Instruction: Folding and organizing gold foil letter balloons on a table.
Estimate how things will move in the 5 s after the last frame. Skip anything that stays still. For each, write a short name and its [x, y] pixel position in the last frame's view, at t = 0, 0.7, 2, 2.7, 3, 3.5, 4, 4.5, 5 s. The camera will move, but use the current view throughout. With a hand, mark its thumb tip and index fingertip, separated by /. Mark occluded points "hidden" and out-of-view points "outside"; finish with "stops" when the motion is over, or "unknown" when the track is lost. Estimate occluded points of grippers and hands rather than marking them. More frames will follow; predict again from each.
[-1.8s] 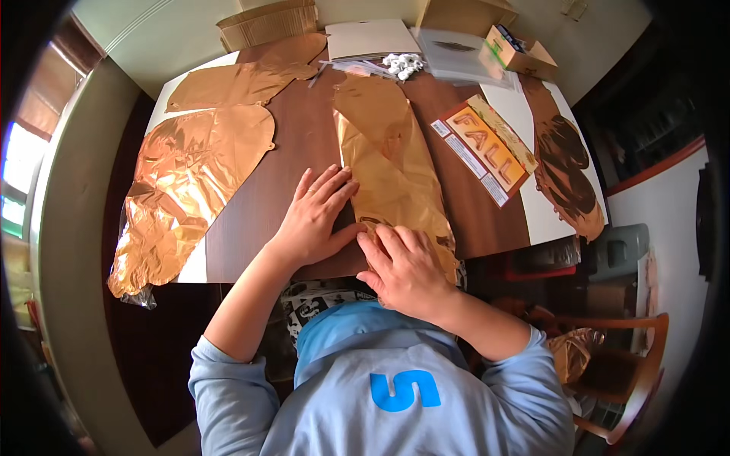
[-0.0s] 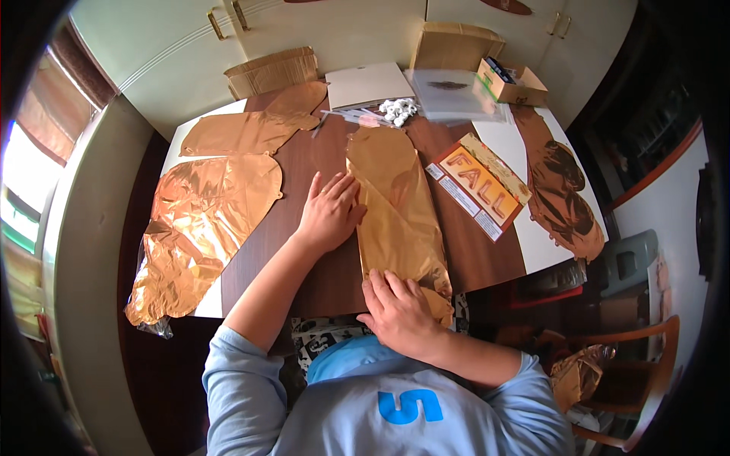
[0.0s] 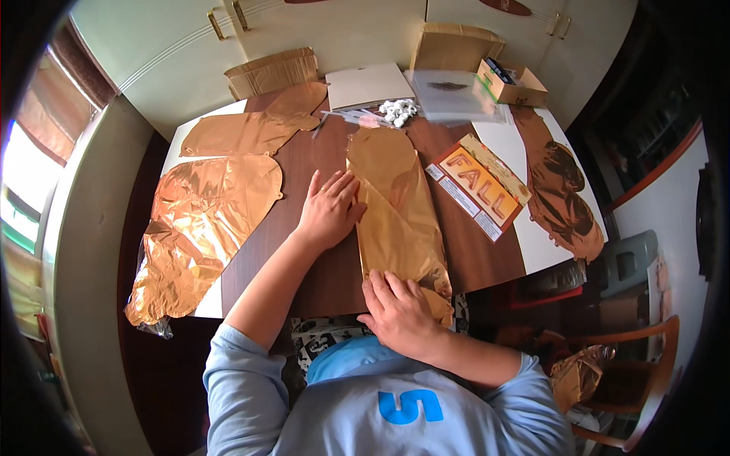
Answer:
left hand: [362, 207]/[355, 183] [356, 198]/[343, 158] [397, 254]/[365, 208] [396, 257]/[363, 208] [397, 256]/[363, 207] [399, 256]/[366, 207] [398, 257]/[365, 207] [425, 221]/[426, 187] [414, 180]/[414, 158]
right hand: [364, 318]/[368, 283] [365, 320]/[367, 285] [421, 231]/[418, 193] [418, 233]/[416, 192] [416, 239]/[414, 196] [414, 238]/[413, 194] [419, 256]/[415, 210] stops

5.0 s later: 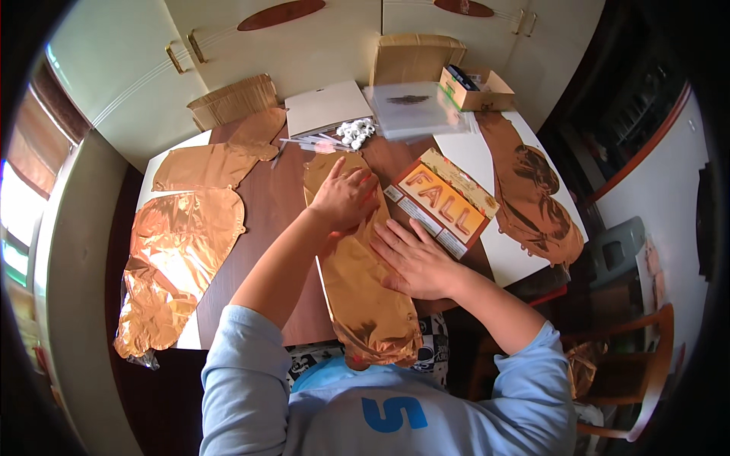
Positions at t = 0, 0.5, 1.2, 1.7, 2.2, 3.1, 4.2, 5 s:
left hand: [375, 202]/[375, 179] [347, 255]/[322, 215] [352, 269]/[324, 225] unknown
right hand: [382, 282]/[376, 238] [391, 254]/[385, 213] unknown

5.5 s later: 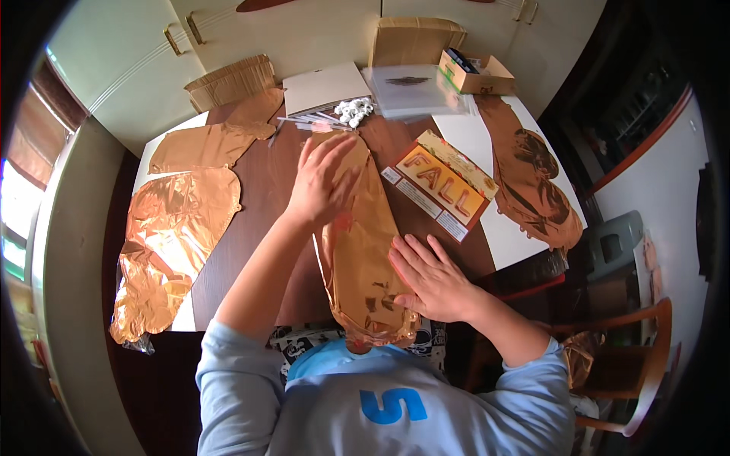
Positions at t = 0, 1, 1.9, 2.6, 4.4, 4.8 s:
gold foil letter balloon: [360, 237] [350, 251] [355, 301] [372, 316] [361, 231] [348, 229]
FALL packaging card: [441, 184] [469, 199] [352, 240] [359, 254] [360, 247] [357, 246]
left hand: [355, 177]/[351, 145] [356, 334]/[337, 282] [318, 306]/[323, 280] [319, 325]/[336, 302] [381, 335]/[374, 280] [386, 336]/[381, 274]
right hand: [397, 300]/[394, 252] [512, 245]/[504, 227] [399, 301]/[389, 285] [410, 311]/[405, 302] [361, 300]/[343, 265] [369, 241]/[357, 204]

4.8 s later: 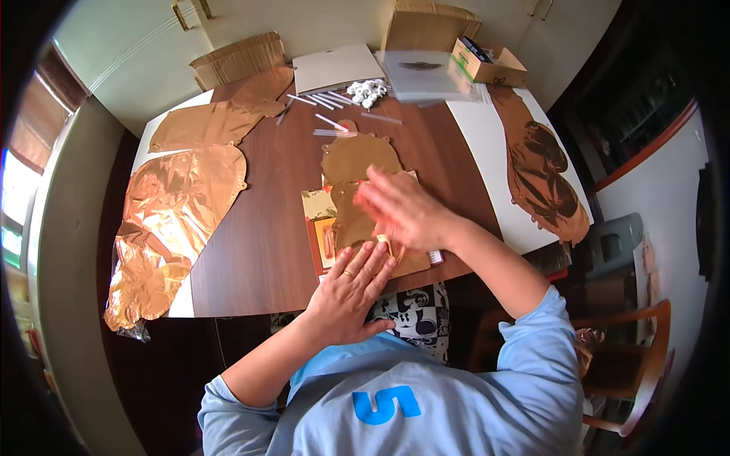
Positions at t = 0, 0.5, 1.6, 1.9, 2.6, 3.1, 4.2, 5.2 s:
gold foil letter balloon: [359, 210] [372, 205] [364, 178] [366, 174] [363, 218] [370, 236] hidden [454, 231]
FALL packaging card: [367, 228] [367, 220] [384, 247] [386, 246] [385, 245] [389, 250] hidden [471, 230]
left hand: [396, 324]/[393, 258] [390, 317]/[401, 264] [388, 291]/[392, 255] [379, 287]/[393, 250] [378, 283]/[390, 255] [344, 249]/[337, 227] unknown
right hand: [380, 224]/[369, 184] [409, 183]/[415, 181] [418, 186]/[427, 175] [385, 168]/[392, 160] [405, 202]/[396, 192] [412, 227]/[406, 221] unknown

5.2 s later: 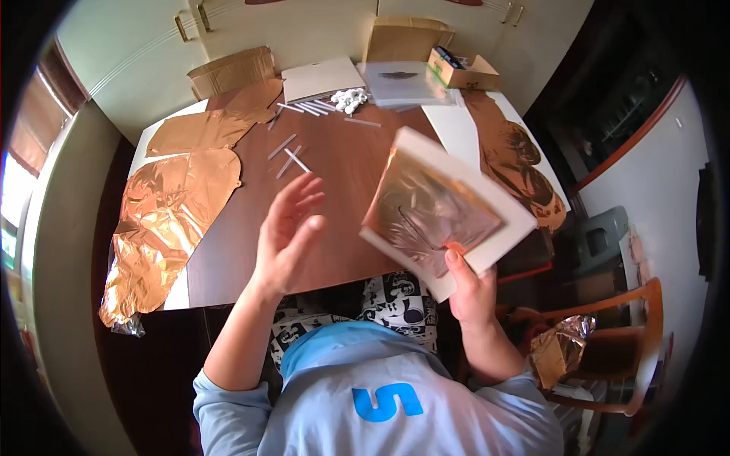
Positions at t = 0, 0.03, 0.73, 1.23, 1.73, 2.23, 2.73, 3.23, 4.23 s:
gold foil letter balloon: [431, 214] [430, 210] [380, 242] [373, 241] [374, 237] [372, 248] [356, 256] [356, 249] [346, 244]
FALL packaging card: [447, 213] [442, 213] [379, 255] [370, 255] [369, 254] [361, 263] [358, 265] [355, 261] [348, 256]
left hand: [319, 216]/[313, 177] [331, 218]/[321, 180] [335, 237]/[320, 200] [346, 245]/[357, 216] [376, 271]/[362, 214] [370, 287]/[366, 224] [324, 224]/[320, 216] [322, 213]/[310, 202] [348, 261]/[341, 213]
right hand: [449, 253]/[444, 242] [446, 254]/[441, 239] [387, 278]/[370, 280] [396, 287]/[395, 256] [377, 295]/[384, 243] [412, 271]/[412, 292] [405, 276]/[401, 279] [399, 274]/[396, 282] [324, 250]/[336, 206]

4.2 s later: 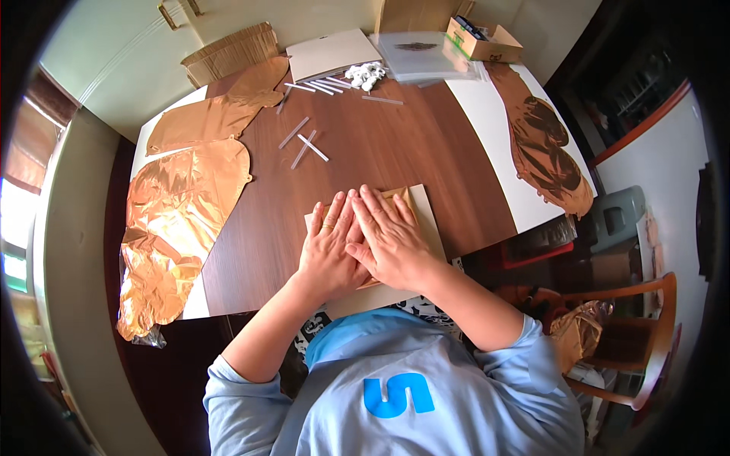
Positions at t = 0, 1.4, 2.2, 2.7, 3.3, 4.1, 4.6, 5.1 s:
gold foil letter balloon: [372, 237] [357, 227] [373, 228] [368, 231] [368, 232] [367, 226] [378, 232] [378, 229]
FALL packaging card: [374, 250] [364, 238] [370, 241] [520, 186] [362, 216] [361, 221] [373, 226] [373, 223]
left hand: [373, 255]/[365, 203] [377, 242]/[334, 197] [377, 228]/[348, 189] [376, 245]/[346, 198] [379, 247]/[343, 199] [334, 234]/[321, 192] [357, 286]/[362, 241] [362, 274]/[367, 244]
right hand: [348, 245]/[358, 196] [364, 232]/[365, 182] [428, 271]/[417, 277] [556, 227]/[548, 220] [427, 249]/[437, 241] [373, 198]/[356, 177] [388, 204]/[373, 182] [385, 204]/[372, 181]

